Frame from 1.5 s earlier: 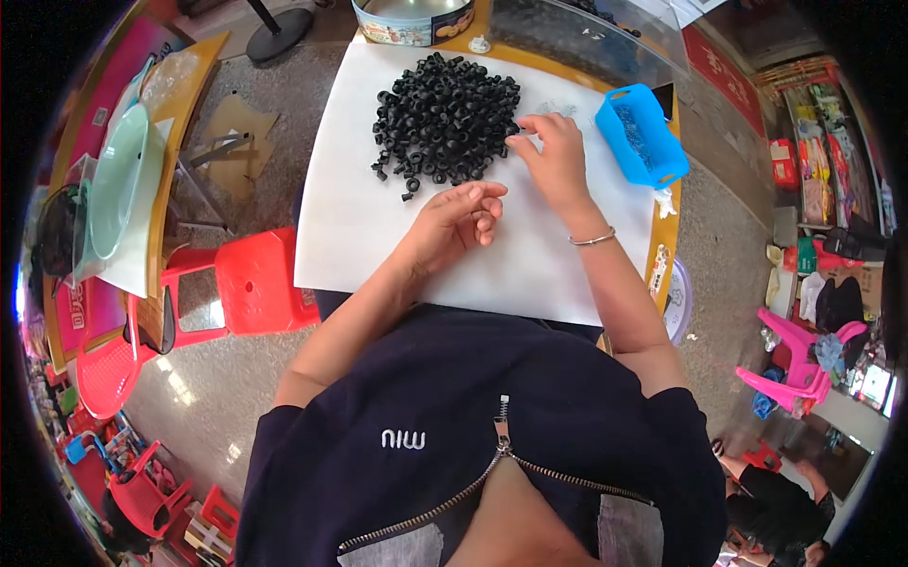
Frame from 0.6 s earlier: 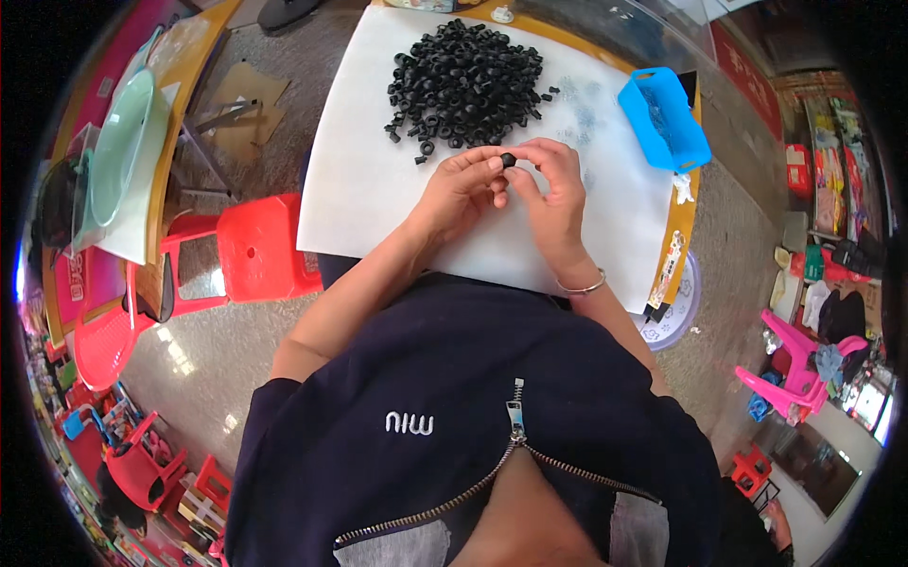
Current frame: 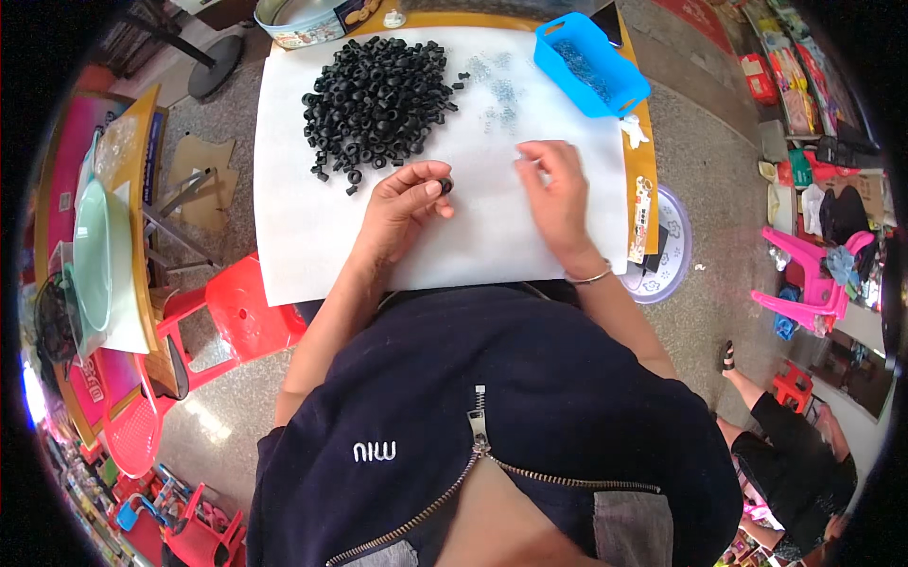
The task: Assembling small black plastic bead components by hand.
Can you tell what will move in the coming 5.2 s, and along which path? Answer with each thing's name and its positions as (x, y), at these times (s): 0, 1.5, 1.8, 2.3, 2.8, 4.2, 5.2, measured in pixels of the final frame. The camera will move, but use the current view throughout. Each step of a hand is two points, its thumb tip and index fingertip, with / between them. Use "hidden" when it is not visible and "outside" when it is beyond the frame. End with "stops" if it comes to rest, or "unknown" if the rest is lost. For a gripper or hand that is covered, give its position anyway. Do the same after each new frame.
black plastic bead shell: (444, 186) (449, 179) (446, 190) (437, 178) (436, 168) (448, 181) hidden
small black plastic plunger: hidden hidden hidden (447, 115) (444, 157) hidden hidden
left hand: (437, 184)/(444, 171) (442, 184)/(454, 172) (432, 190)/(446, 178) (421, 179)/(436, 165) (422, 169)/(433, 156) (440, 175)/(449, 166) (448, 178)/(463, 173)
right hand: (525, 162)/(524, 148) (454, 181)/(463, 173) (457, 153)/(463, 151) (448, 121)/(450, 110) (452, 164)/(444, 148) (460, 175)/(443, 169) (461, 189)/(455, 177)

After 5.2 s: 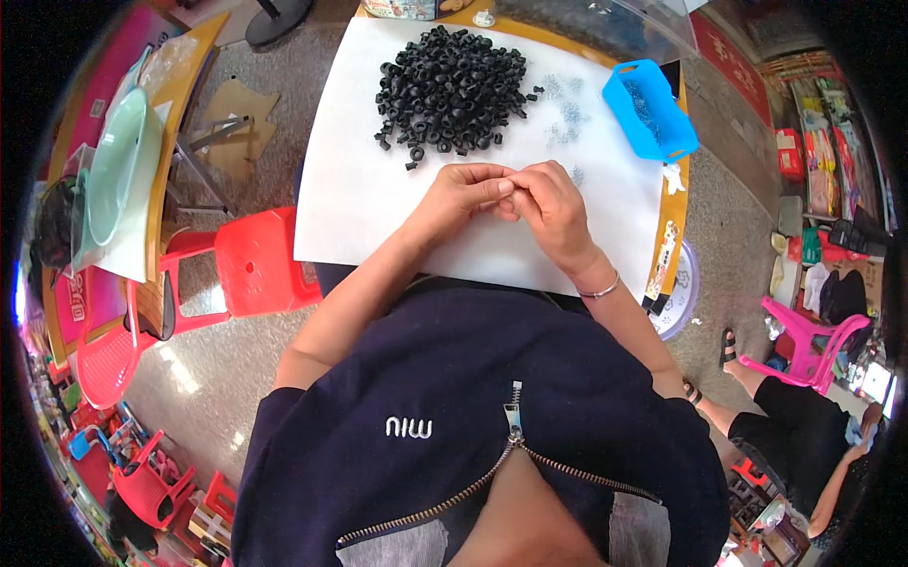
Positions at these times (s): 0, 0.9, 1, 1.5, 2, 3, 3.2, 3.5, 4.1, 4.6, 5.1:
black plastic bead shell: hidden hidden hidden hidden hidden (506, 96) (503, 135) (500, 160) (499, 166) stops
left hand: (507, 179)/(518, 179) (504, 181)/(514, 199) (502, 171)/(514, 190) (487, 154)/(513, 168) (492, 157)/(512, 167) (489, 161)/(509, 166) (486, 151)/(502, 145) (492, 159)/(506, 152) (490, 164)/(504, 158) (494, 165)/(509, 159) (499, 166)/(513, 161)
right hand: (517, 192)/(516, 180) (501, 167)/(487, 167) (498, 174)/(486, 174) (600, 99)/(595, 83) (628, 0)/outside (509, 100)/(512, 91) (512, 144)/(515, 130) (527, 173)/(530, 153) (584, 171)/(583, 165) (588, 159)/(585, 147) (521, 171)/(517, 159)

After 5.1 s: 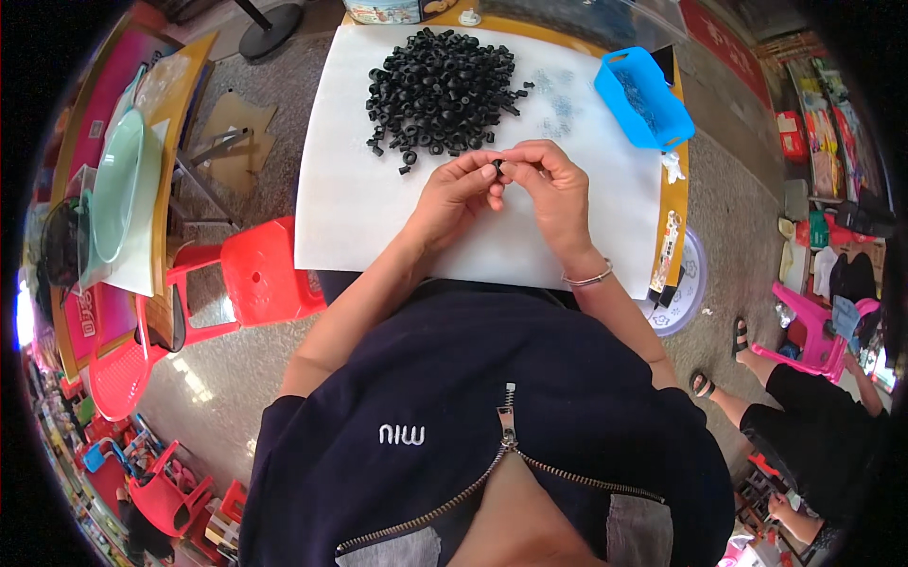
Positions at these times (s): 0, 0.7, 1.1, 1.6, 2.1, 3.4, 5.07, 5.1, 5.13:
small black plastic plunger: (490, 137) (490, 137) (503, 134) (514, 152) (512, 152) (508, 171) stops
right hand: (513, 168)/(508, 157) (503, 141)/(506, 131) (505, 141)/(504, 135) (519, 162)/(515, 149) (523, 157)/(515, 145) (526, 175)/(512, 163) stops

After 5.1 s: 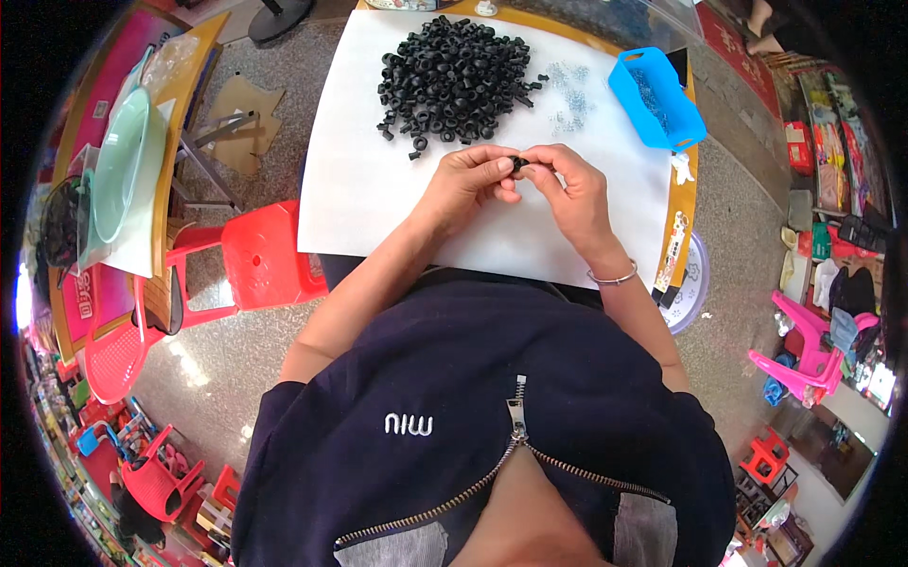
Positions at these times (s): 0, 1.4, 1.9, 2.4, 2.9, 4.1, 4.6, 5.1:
black plastic bead shell: (515, 164) (512, 162) hidden hidden hidden (545, 159) (534, 149) (525, 140)
left hand: (506, 160)/(518, 157) (503, 155)/(519, 156) (513, 164)/(527, 171) (543, 159)/(552, 155) (519, 129)/(536, 150) (546, 171)/(560, 173) (545, 182)/(559, 180) (461, 104)/(541, 126)
right hand: (532, 167)/(527, 156) (532, 155)/(525, 141) (520, 141)/(497, 142) (554, 125)/(519, 143) (550, 127)/(521, 116) (562, 127)/(518, 137) (557, 148)/(517, 164) (527, 151)/(527, 126)

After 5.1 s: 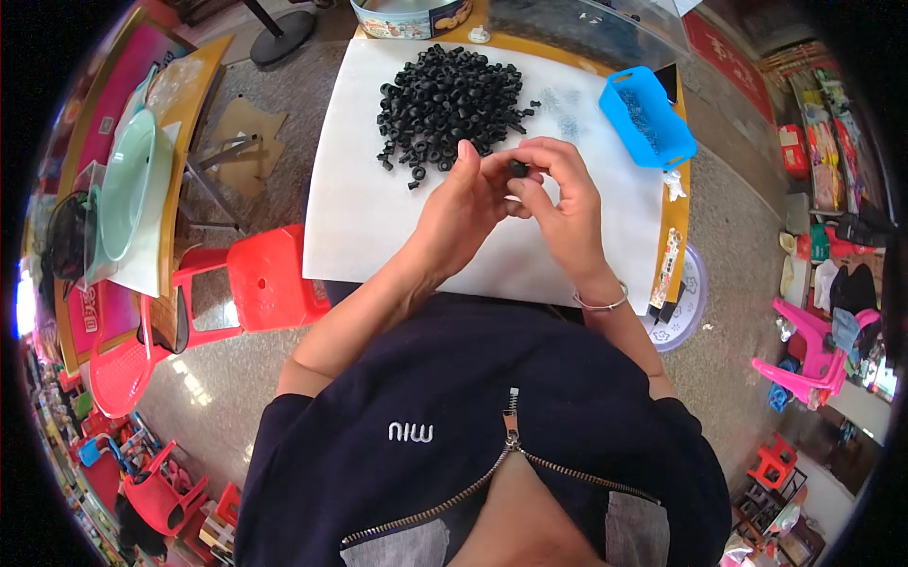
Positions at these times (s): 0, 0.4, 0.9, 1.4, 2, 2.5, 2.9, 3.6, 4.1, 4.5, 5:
black plastic bead shell: hidden hidden hidden (487, 150) (483, 181) (494, 192) stops
left hand: (456, 137)/(534, 154) (481, 186)/(497, 195) (462, 177)/(484, 188) (458, 173)/(481, 170) (471, 181)/(484, 167) (484, 190)/(496, 179) stops
right hand: (520, 180)/(520, 155) (596, 28)/(596, 11) (501, 133)/(503, 122) (493, 157)/(495, 145) (602, 194)/(604, 186) (581, 195)/(583, 186) (580, 194)/(581, 191) (586, 184)/(587, 172) (589, 182)/(594, 168) (597, 178)/(595, 169) (598, 180)/(592, 169)

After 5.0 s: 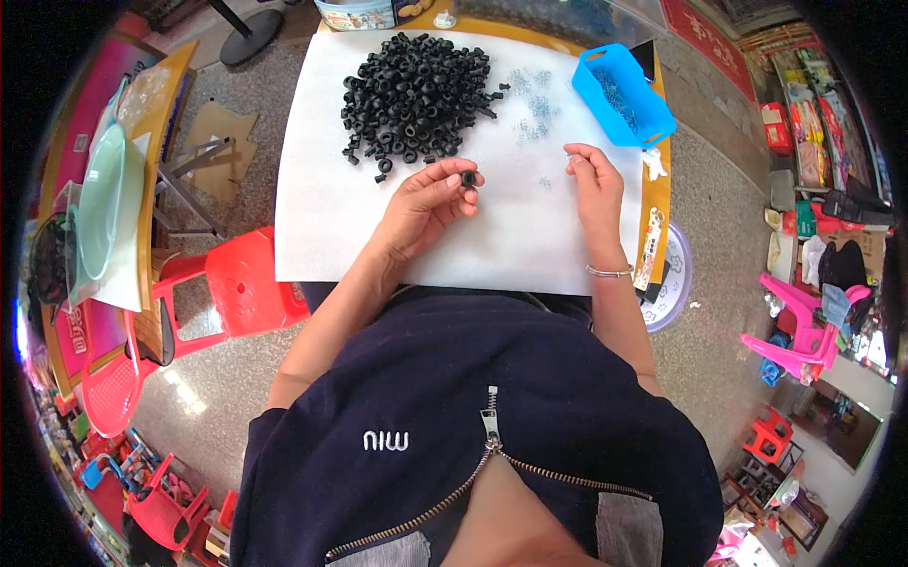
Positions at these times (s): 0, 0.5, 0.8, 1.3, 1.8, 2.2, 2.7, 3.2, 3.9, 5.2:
black plastic bead shell: (468, 179) hidden hidden hidden hidden (468, 169) (474, 192) (490, 204) (461, 200) (480, 179)
tiny metal spring: (572, 157) (538, 158) (542, 161) (550, 170) hidden hidden hidden hidden hidden hidden
left hand: (456, 176)/(474, 167) (507, 152)/(508, 162) (534, 160)/(534, 162) (530, 164)/(529, 161) (528, 162)/(526, 157) (471, 147)/(491, 149) (465, 192)/(491, 169) (469, 195)/(493, 194) (451, 201)/(463, 193) (478, 185)/(477, 179)
right hand: (574, 161)/(567, 150) (547, 163)/(540, 148) (551, 166)/(549, 147) (557, 170)/(553, 155) (576, 162)/(574, 153) (575, 161)/(575, 152) (505, 210)/(500, 194) (499, 216)/(496, 195) (560, 192)/(562, 184) (556, 176)/(558, 172)

